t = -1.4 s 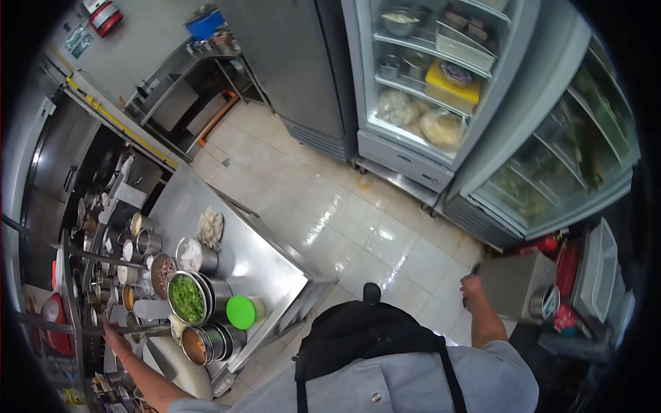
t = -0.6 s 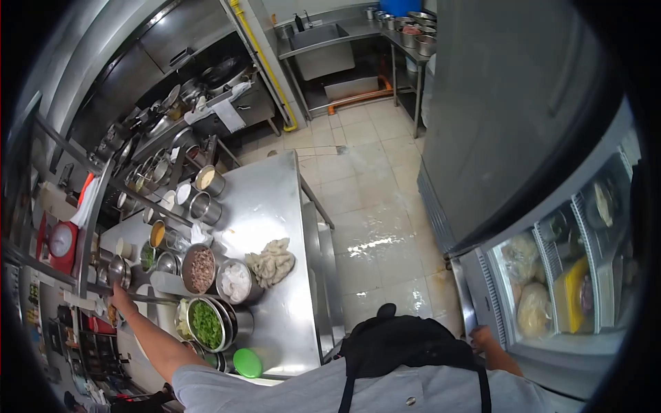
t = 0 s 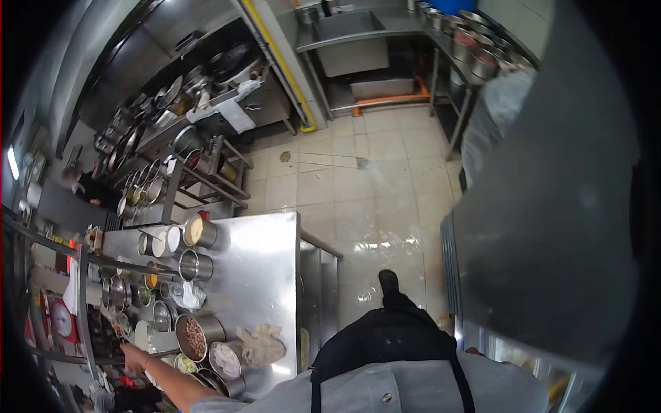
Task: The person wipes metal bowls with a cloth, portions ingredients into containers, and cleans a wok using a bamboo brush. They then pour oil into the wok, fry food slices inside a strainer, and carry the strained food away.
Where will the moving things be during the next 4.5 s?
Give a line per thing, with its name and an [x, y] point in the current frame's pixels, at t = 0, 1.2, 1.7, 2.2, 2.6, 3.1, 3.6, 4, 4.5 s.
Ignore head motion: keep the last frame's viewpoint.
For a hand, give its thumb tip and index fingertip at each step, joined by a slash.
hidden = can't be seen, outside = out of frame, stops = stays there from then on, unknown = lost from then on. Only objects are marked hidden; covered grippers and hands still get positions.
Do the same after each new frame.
long steel ladle with wooden grip: hidden [197, 97] [197, 97] [197, 97] [194, 94] [189, 64] [190, 65] [206, 52] [196, 50]
left hand: [120, 344]/[125, 357] [106, 282]/[108, 287] [138, 258]/[140, 269] [217, 195]/[219, 197] [200, 167]/[201, 169] [195, 147]/[196, 151] [191, 108]/[190, 111] [205, 99]/[201, 97] [196, 93]/[195, 96]
right hand: [454, 343]/[454, 341] [328, 120]/[334, 119] [217, 109]/[219, 110] [191, 100]/[199, 104] [189, 105]/[192, 109] [195, 69]/[197, 67] [196, 58]/[194, 62] [211, 46]/[209, 50] [200, 51]/[201, 51]

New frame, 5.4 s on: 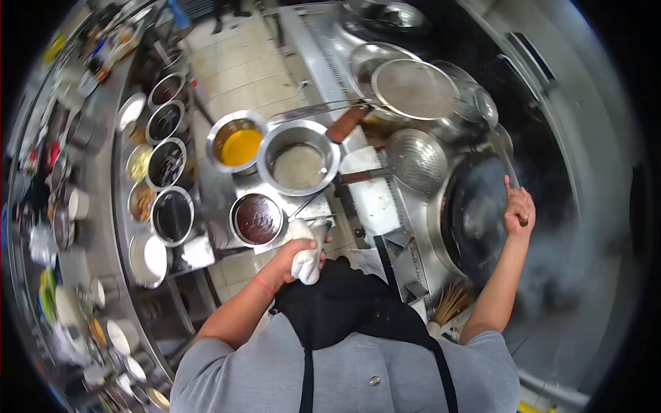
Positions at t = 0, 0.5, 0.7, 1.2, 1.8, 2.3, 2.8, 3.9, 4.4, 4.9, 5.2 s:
long steel ladle with wooden grip: [499, 145] [509, 232] [506, 200] [410, 170] [409, 164] stops
bunched white cloth: [305, 253] [300, 243] [297, 256] [293, 259] [388, 234] [453, 248] stops
bamboo wok brush: [447, 310] [447, 310] [447, 310] [447, 310] [462, 322] [498, 200] [502, 202] [522, 238] [506, 218] [502, 201] [481, 255]
left hand: [312, 245]/[328, 242] [308, 234]/[319, 235] [305, 250]/[315, 250] [299, 253]/[307, 252] [401, 237]/[399, 233] [461, 244]/[456, 248] [457, 247]/[453, 251] [460, 247]/[456, 251] [457, 248]/[455, 252] [454, 246]/[453, 251] [460, 247]/[460, 252]
right hand: [522, 189]/[508, 178] [493, 282]/[494, 273] [465, 267]/[474, 259] [373, 214]/[384, 209] [449, 342]/[447, 338] [496, 222]/[501, 216] [498, 228]/[500, 226] [530, 260]/[532, 254] [508, 236]/[510, 236] [498, 225]/[505, 221] [489, 279]/[490, 261]

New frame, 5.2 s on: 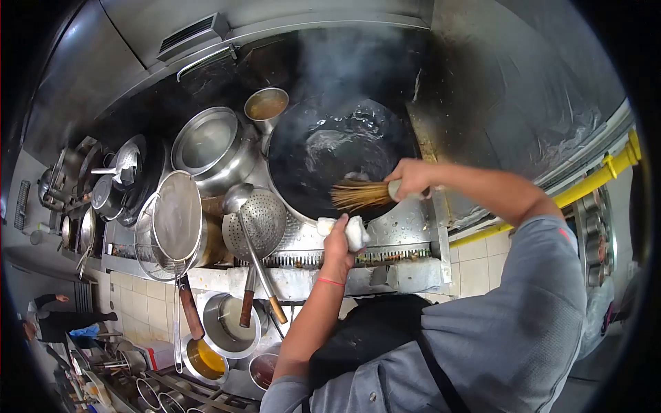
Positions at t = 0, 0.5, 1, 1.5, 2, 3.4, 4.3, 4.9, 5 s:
bunched white cloth: [346, 229] [342, 232] [311, 248] [296, 246] [295, 221] [326, 230] [290, 265] [286, 273] [288, 279]
bamboo wok brush: [367, 193] [362, 188] [380, 226] [428, 138] [425, 148] [337, 130] [377, 94] [322, 145] [309, 185]
left hand: [346, 222]/[353, 221] [345, 225]/[351, 224] [319, 243]/[322, 246] [311, 248]/[309, 251] [316, 228]/[308, 229] [333, 226]/[338, 229] [304, 270]/[287, 267] [300, 280]/[271, 264] [295, 286]/[262, 272]
right hand: [393, 202]/[375, 189] [390, 188]/[376, 176] [416, 227]/[403, 214] [449, 166]/[448, 146] [439, 173]/[439, 160] [339, 156]/[340, 146] [371, 134]/[380, 121] [345, 166]/[347, 153] [353, 198]/[342, 182]

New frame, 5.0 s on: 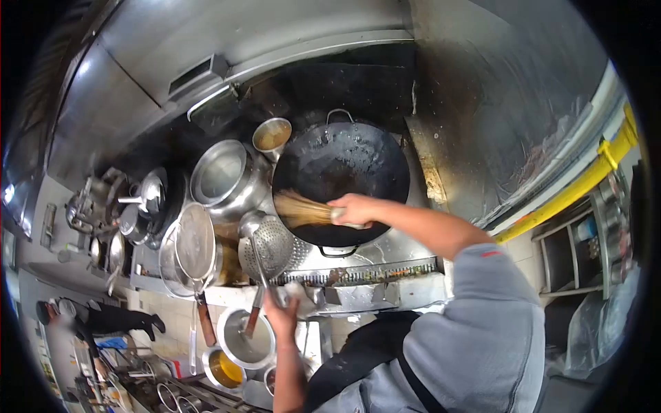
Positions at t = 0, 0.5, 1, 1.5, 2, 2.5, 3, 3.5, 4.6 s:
bamboo wok brush: [308, 211] [428, 193] [417, 263] stops
steel sauce pot: [274, 380] [274, 380] [274, 380] [282, 389] [290, 397] outside outside outside [368, 232]
left hand: [298, 303]/[268, 290] [328, 374]/[319, 368] outside outside outside outside outside outside [369, 237]/[369, 252]
right hand: [345, 221]/[337, 206] [425, 238]/[437, 221] [360, 353]/[359, 348] [301, 373]/[303, 372] [302, 374]/[302, 373] [302, 397]/[300, 397] outside [355, 377]/[358, 379] [442, 210]/[444, 215]

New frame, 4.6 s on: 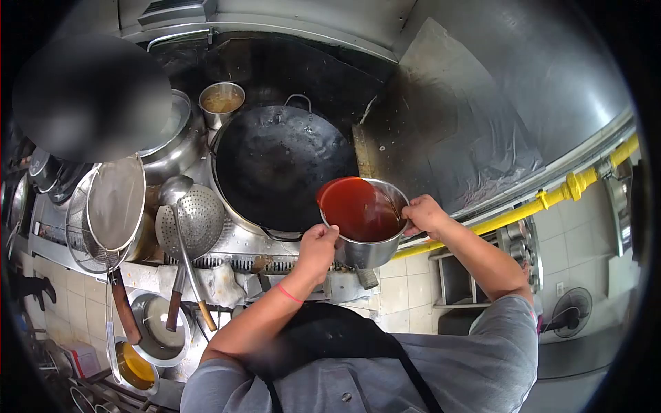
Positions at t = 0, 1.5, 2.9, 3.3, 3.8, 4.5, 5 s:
steel sauce pot: [364, 219] [367, 206] [379, 200] [390, 199] [408, 204] [399, 196] [373, 154]
wire strainer with wooden handle: [101, 225] [85, 236] outside [234, 13] [217, 33] [294, 163] [296, 157]
fine mesh sieve with metal handle: [116, 201] [106, 207] stops
left hand: [336, 226]/[335, 241] [115, 306]/[118, 302] [79, 69]/[71, 53] [201, 21]/[200, 9] [206, 107]/[202, 114] [268, 203]/[265, 207] [267, 220]/[264, 222]
right hand: [402, 214]/[402, 218] [407, 194]/[408, 197] [416, 205]/[417, 209] [421, 216]/[421, 219] [427, 223]/[426, 226] [422, 200]/[423, 204] [392, 136]/[391, 138]

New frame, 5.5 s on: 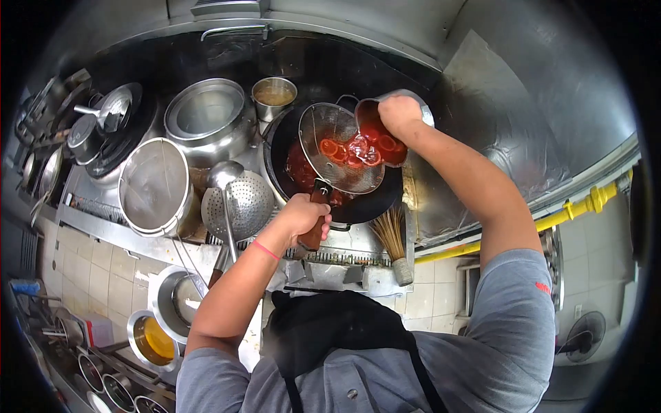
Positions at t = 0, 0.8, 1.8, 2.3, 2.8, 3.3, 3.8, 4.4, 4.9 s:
steel sauce pot: [393, 126] [390, 112] [394, 126] [398, 119] [403, 115] [395, 124] [329, 120] [277, 113] [467, 308]
wire strainer with wooden handle: [342, 149] [343, 163] [347, 170] [350, 171] [352, 171] [351, 180] [325, 184] [316, 182] [339, 166]
left hand: [331, 210]/[328, 214] [342, 222]/[341, 226] [342, 231]/[339, 234] [345, 232]/[342, 237] [349, 232]/[346, 236] [345, 241]/[343, 246] [328, 245]/[327, 249] [319, 243]/[317, 246] [320, 229]/[321, 234]
right hand: [388, 113]/[390, 114] [383, 117]/[388, 106] [398, 124]/[402, 115] [387, 126]/[394, 112] [396, 121]/[401, 110] [397, 119]/[400, 114] [371, 111]/[368, 112] [336, 125]/[332, 124] [491, 310]/[488, 315]

